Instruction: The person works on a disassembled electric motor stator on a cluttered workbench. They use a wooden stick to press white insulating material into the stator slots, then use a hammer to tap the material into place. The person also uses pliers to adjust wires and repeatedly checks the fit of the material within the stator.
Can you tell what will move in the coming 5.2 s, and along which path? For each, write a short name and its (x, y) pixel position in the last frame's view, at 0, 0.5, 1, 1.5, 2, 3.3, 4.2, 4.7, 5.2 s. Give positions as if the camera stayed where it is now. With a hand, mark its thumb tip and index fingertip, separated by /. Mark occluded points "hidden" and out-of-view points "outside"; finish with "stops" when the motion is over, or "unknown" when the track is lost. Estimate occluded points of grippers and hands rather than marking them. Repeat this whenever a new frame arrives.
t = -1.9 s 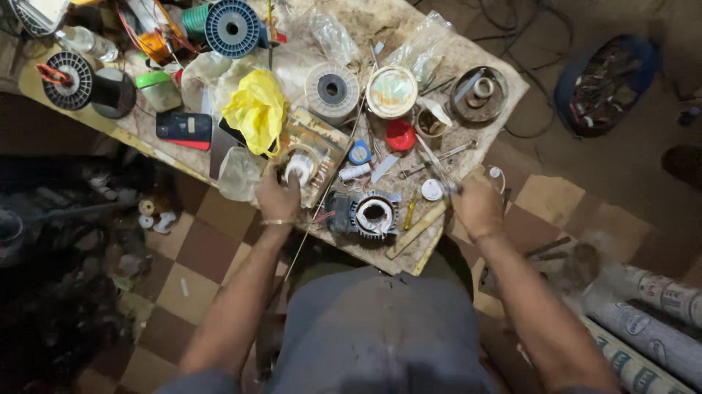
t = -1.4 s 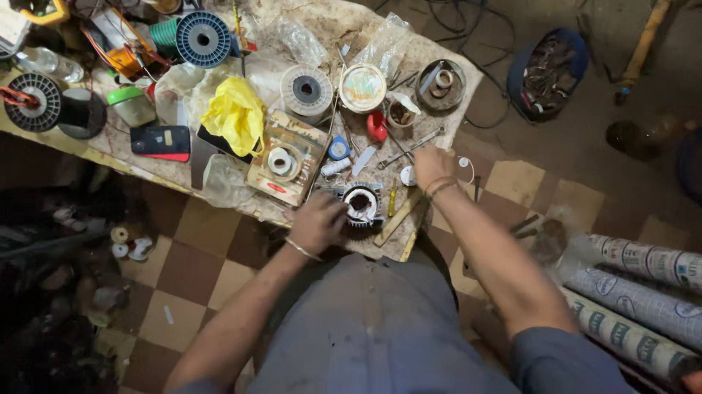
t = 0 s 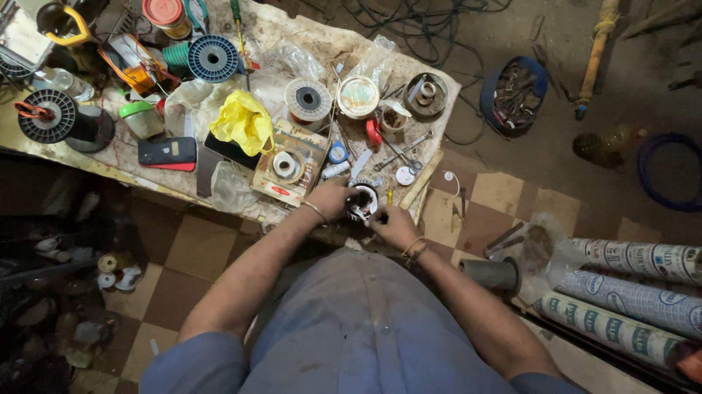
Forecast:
left hand: (347, 207)/(360, 191) (354, 211)/(359, 191) (357, 213)/(360, 199) (357, 212)/(355, 199) (360, 208)/(358, 187) (338, 198)/(336, 192) (353, 199)/(348, 190) (343, 200)/(337, 189) (348, 191)/(342, 190)
right hand: (370, 222)/(374, 220) (371, 222)/(377, 220) (375, 213)/(384, 208) (377, 209)/(380, 200) (376, 204)/(381, 190) (361, 212)/(360, 205) (363, 188)/(353, 182) (358, 194)/(352, 191) (369, 182)/(367, 175)

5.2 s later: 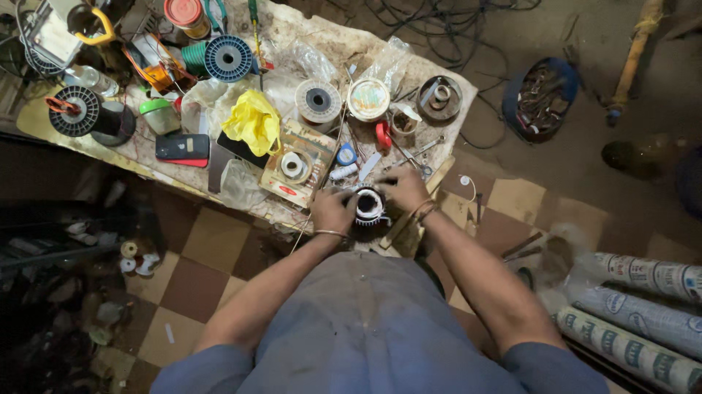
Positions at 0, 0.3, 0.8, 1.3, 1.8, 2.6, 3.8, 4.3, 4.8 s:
left hand: (358, 196)/(352, 194) (362, 199)/(355, 199) (364, 187)/(361, 190) (365, 191)/(361, 190) (370, 195)/(358, 186) (378, 188)/(380, 185) (376, 210)/(374, 207) (376, 211)/(374, 207) (371, 206)/(365, 205)
right hand: (379, 188)/(378, 181) (373, 200)/(376, 194) (376, 195)/(381, 180) (377, 199)/(387, 175) (387, 187)/(390, 183) (383, 197)/(386, 193) (388, 214)/(389, 208) (380, 235)/(380, 213) (386, 234)/(379, 213)

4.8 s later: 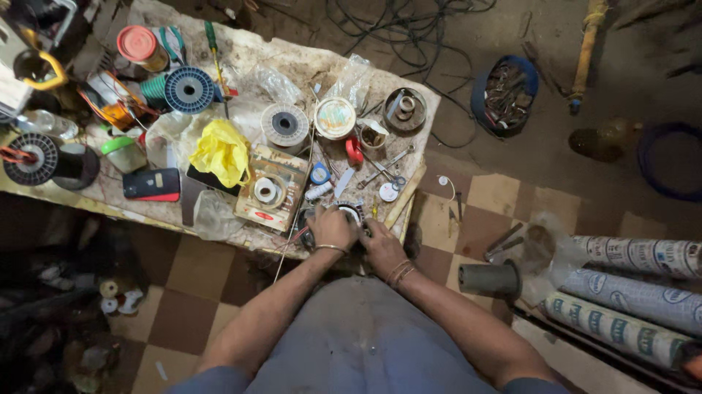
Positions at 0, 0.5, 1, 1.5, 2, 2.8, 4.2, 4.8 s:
left hand: (352, 224)/(346, 223) (355, 221)/(346, 218) (348, 228)/(347, 223) (352, 227)/(348, 221) (342, 226)/(346, 223) (343, 226)/(347, 223) (330, 232)/(331, 227) (333, 225)/(326, 225)
right hand: (369, 249)/(360, 229) (371, 242)/(363, 230) (365, 220)/(353, 216) (356, 193)/(353, 182) (370, 216)/(359, 217) (365, 216)/(366, 214) (341, 220)/(344, 214) (340, 211)/(333, 207)

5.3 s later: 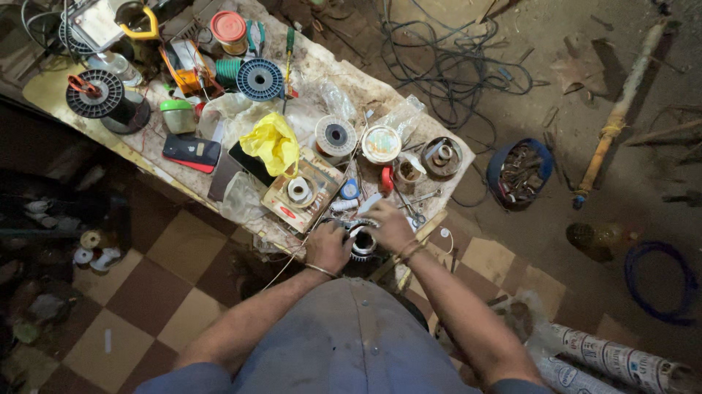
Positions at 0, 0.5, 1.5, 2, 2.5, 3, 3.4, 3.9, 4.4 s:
finned electric motor stator: (361, 241) (360, 240) (357, 237) (333, 236) (358, 256) (349, 273) (343, 273) (355, 245) (363, 249)
left hand: (353, 239)/(346, 237) (355, 244)/(347, 239) (331, 235)/(322, 232) (299, 281)/(295, 277) (330, 255)/(329, 232) (345, 278)/(316, 243) (331, 292)/(299, 256) (357, 266)/(321, 239) (353, 225)/(319, 211)
right hand: (364, 228)/(362, 220) (418, 256)/(419, 250) (374, 267)/(412, 203) (358, 258)/(356, 213) (387, 252)/(369, 241) (356, 271)/(343, 267) (341, 280)/(329, 265) (395, 279)/(386, 280) (408, 284)/(404, 283)

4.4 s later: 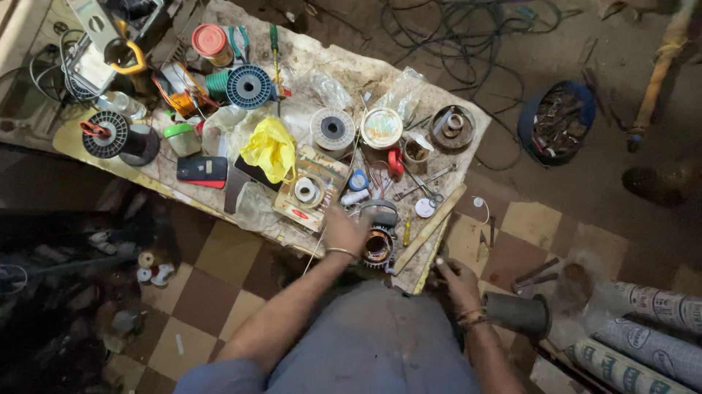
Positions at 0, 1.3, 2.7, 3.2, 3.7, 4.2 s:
roll of white insulating tape: (306, 190) (363, 229) (352, 240) (349, 252) (337, 268) (344, 280)
left hand: (372, 214)/(337, 205) (359, 244)/(355, 237) (360, 248)/(354, 220) (350, 258)/(349, 232) (330, 260)/(341, 239) (341, 285)/(352, 278)
right hand: (441, 264)/(438, 263) (377, 234)/(378, 231) (415, 230)/(419, 229) (413, 238)/(412, 238) (428, 255)/(430, 254) (433, 262)/(437, 263)

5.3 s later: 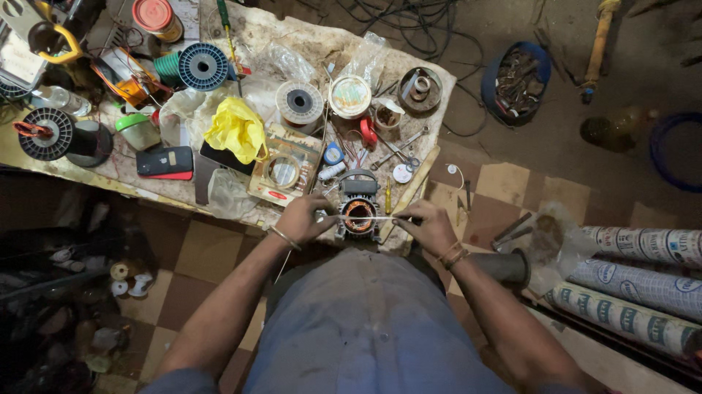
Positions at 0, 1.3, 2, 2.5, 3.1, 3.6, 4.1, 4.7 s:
left hand: (337, 220)/(333, 213) (351, 203)/(340, 200) (353, 206)/(344, 204) (351, 207)/(344, 204) (348, 211)/(347, 205) stops
right hand: (399, 223)/(397, 215) (401, 202)/(405, 196) (397, 211)/(399, 207) (391, 220)/(391, 211) (386, 225)/(382, 217) (387, 225)/(383, 218) (383, 232)/(381, 224) (402, 216)/(400, 208)

